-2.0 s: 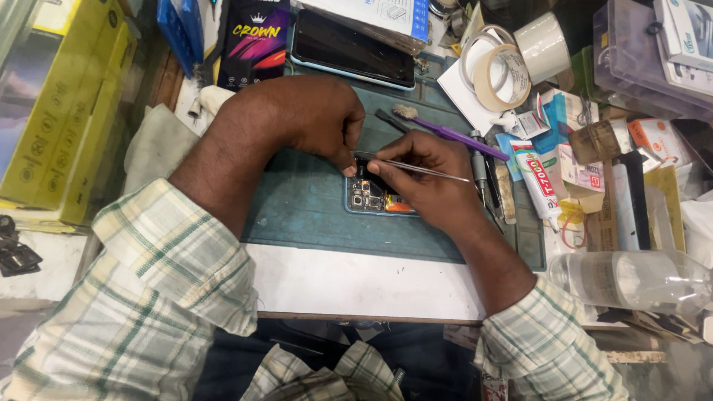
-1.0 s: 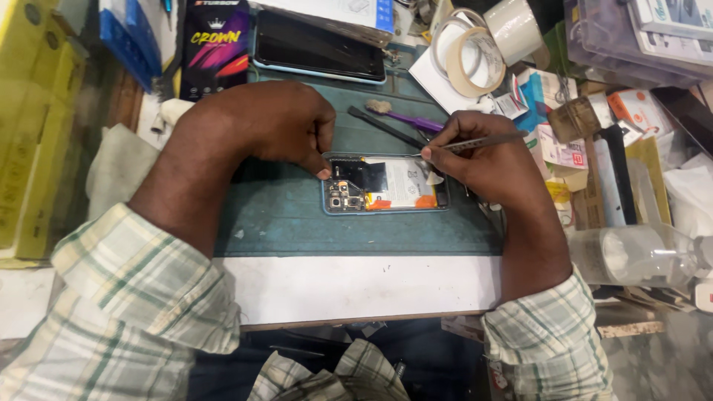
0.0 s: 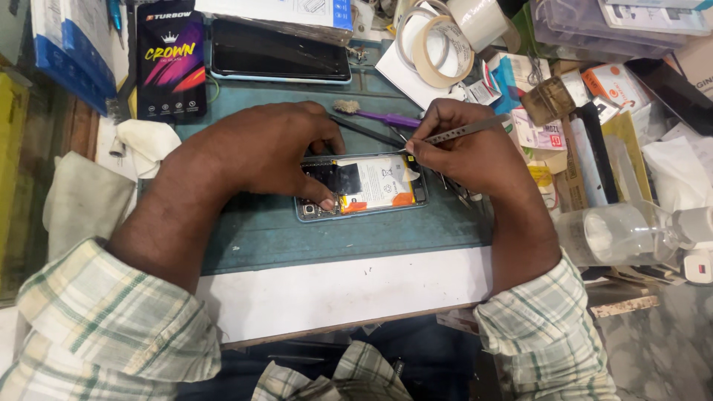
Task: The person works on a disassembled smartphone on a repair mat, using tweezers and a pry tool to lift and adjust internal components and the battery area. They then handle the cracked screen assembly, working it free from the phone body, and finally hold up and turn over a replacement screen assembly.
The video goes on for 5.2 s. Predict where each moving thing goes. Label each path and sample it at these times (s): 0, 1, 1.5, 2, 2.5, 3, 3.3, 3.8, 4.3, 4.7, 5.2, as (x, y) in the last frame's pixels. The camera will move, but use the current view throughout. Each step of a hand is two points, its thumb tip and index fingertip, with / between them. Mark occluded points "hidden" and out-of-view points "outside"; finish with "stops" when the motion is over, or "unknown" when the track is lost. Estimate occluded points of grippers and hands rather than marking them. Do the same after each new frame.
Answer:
metal tweezers: (451, 135) (468, 131) (469, 136) (461, 132) (419, 184) (402, 191) (402, 190) (411, 185) (396, 190) (388, 198) (391, 198)
left hand: (322, 207)/(336, 152) (323, 207)/(330, 159) (323, 210)/(330, 159) (337, 185)/(327, 155) (333, 178)/(329, 153) (331, 174)/(324, 154) (329, 169)/(322, 154) (317, 162)/(321, 145) (300, 162)/(289, 150) (306, 170)/(286, 156) (309, 175)/(283, 158)
right hand: (410, 148)/(421, 146) (429, 153)/(438, 148) (431, 167)/(442, 159) (417, 145)/(426, 145) (379, 189)/(370, 174) (368, 198)/(361, 177) (368, 199)/(365, 184) (374, 187)/(376, 168) (367, 195)/(367, 176) (364, 206)/(361, 186) (368, 202)/(363, 188)

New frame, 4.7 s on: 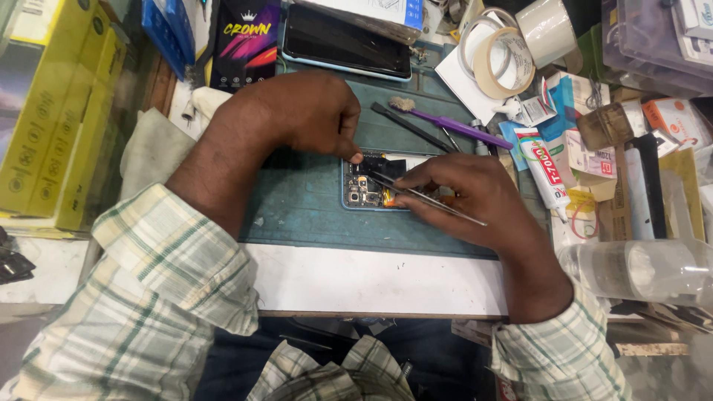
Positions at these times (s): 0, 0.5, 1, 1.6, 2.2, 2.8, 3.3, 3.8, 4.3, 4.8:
metal tweezers: (430, 200) (433, 201) (433, 204) (430, 189) (423, 191) (416, 197) (414, 206) stops
right hand: (405, 205)/(405, 185) (410, 201)/(407, 187) (408, 203)/(407, 189) (407, 189)/(405, 165) (405, 193)/(399, 169) (401, 202)/(390, 177) (392, 208)/(380, 187) stops

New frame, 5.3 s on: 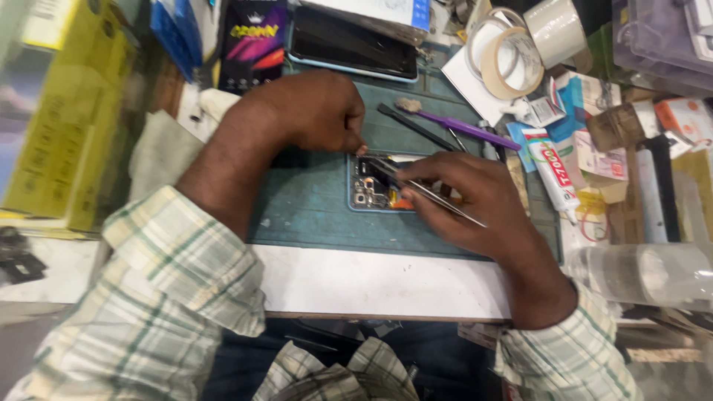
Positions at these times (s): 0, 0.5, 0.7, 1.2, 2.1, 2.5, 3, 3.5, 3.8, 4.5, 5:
metal tweezers: (431, 195) (431, 178) (429, 171) (453, 171) (428, 165) (428, 161) (430, 164) (429, 156) (439, 145) (492, 158) (479, 171)
left hand: (359, 155)/(342, 141) (359, 153)/(339, 142) (356, 153)/(338, 142) (357, 150)/(342, 138) (359, 180)/(351, 151) (356, 209)/(358, 149) (382, 166)/(370, 149) (378, 152)/(366, 157) (379, 160)/(364, 159) (373, 180)/(356, 166) (373, 181)/(357, 165)
right hand: (410, 196)/(404, 174) (422, 177)/(416, 151) (425, 173)/(417, 145) (419, 170)/(410, 154) (405, 218)/(406, 154) (405, 218)/(407, 152) (407, 224)/(412, 153) (408, 233)/(416, 137) (414, 210)/(435, 138) (453, 150)/(457, 135) (442, 170)/(444, 155)

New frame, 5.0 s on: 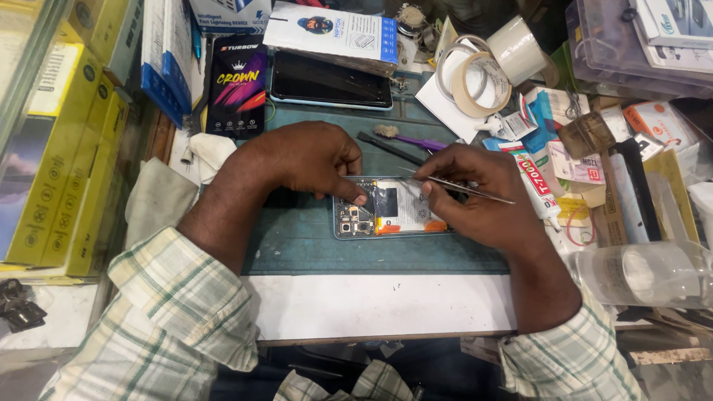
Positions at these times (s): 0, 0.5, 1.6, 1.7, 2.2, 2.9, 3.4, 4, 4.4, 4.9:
metal tweezers: (459, 187) (452, 189) (440, 195) (438, 195) (441, 196) (494, 160) (520, 124) (479, 138) (478, 141) (438, 191)
right hand: (424, 189)/(425, 174) (423, 194)/(424, 177) (412, 201)/(408, 182) (411, 199)/(407, 182) (409, 199)/(407, 182) (456, 146)/(452, 138) (480, 133)/(473, 129) (452, 154)/(451, 150) (444, 166)/(445, 163) (414, 224)/(414, 212)

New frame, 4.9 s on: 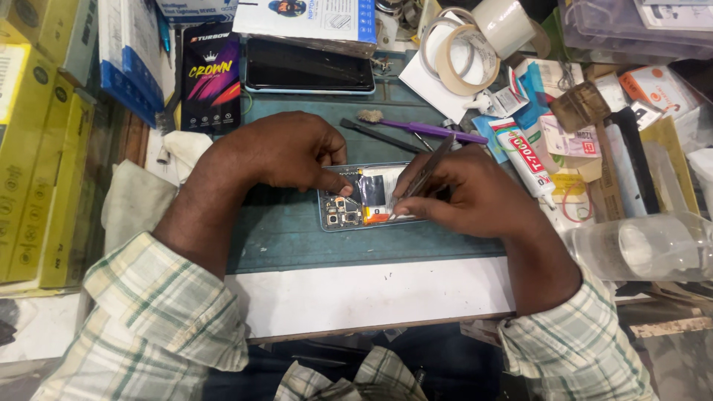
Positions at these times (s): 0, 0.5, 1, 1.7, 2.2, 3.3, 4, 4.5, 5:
metal tweezers: (424, 175) (414, 177) (413, 176) (408, 179) (410, 179) (417, 183) (427, 179) (426, 155) (420, 157)
right hand: (401, 210)/(401, 198) (394, 213)/(395, 199) (393, 211)/(395, 198) (393, 212)/(398, 204) (400, 213)/(403, 204) (406, 219)/(405, 204) (405, 215)/(409, 202) (408, 183)/(423, 173) (404, 185)/(418, 175)

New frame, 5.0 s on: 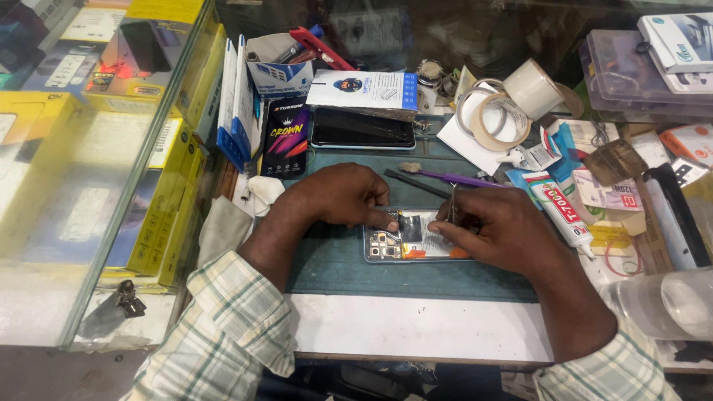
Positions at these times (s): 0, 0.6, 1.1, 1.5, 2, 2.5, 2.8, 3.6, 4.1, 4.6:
metal tweezers: (452, 206) (457, 198) (486, 185) (481, 186) (477, 182) (478, 180) (482, 178) (480, 179) (477, 181) (488, 174)
opened smartphone with exposed battery: (421, 235) (421, 235) (409, 227) (411, 227) (412, 223) (411, 224) (411, 224) (410, 224) (412, 221) (415, 212)
left hand: (393, 232)/(372, 219) (392, 233)/(370, 220) (379, 224)/(361, 210) (390, 222)/(363, 202) (390, 221)/(364, 202) (391, 222)/(364, 202) (391, 221)/(362, 202) (390, 221)/(362, 202) (388, 217)/(363, 199) (394, 208)/(365, 194)
right hand: (437, 231)/(450, 222) (446, 219)/(471, 215) (467, 191)/(478, 196) (462, 192)/(476, 197) (460, 196)/(479, 205) (463, 195)/(475, 202) (468, 187)/(467, 195) (467, 190)/(468, 201) (467, 192)/(464, 196) (480, 185)/(486, 189)

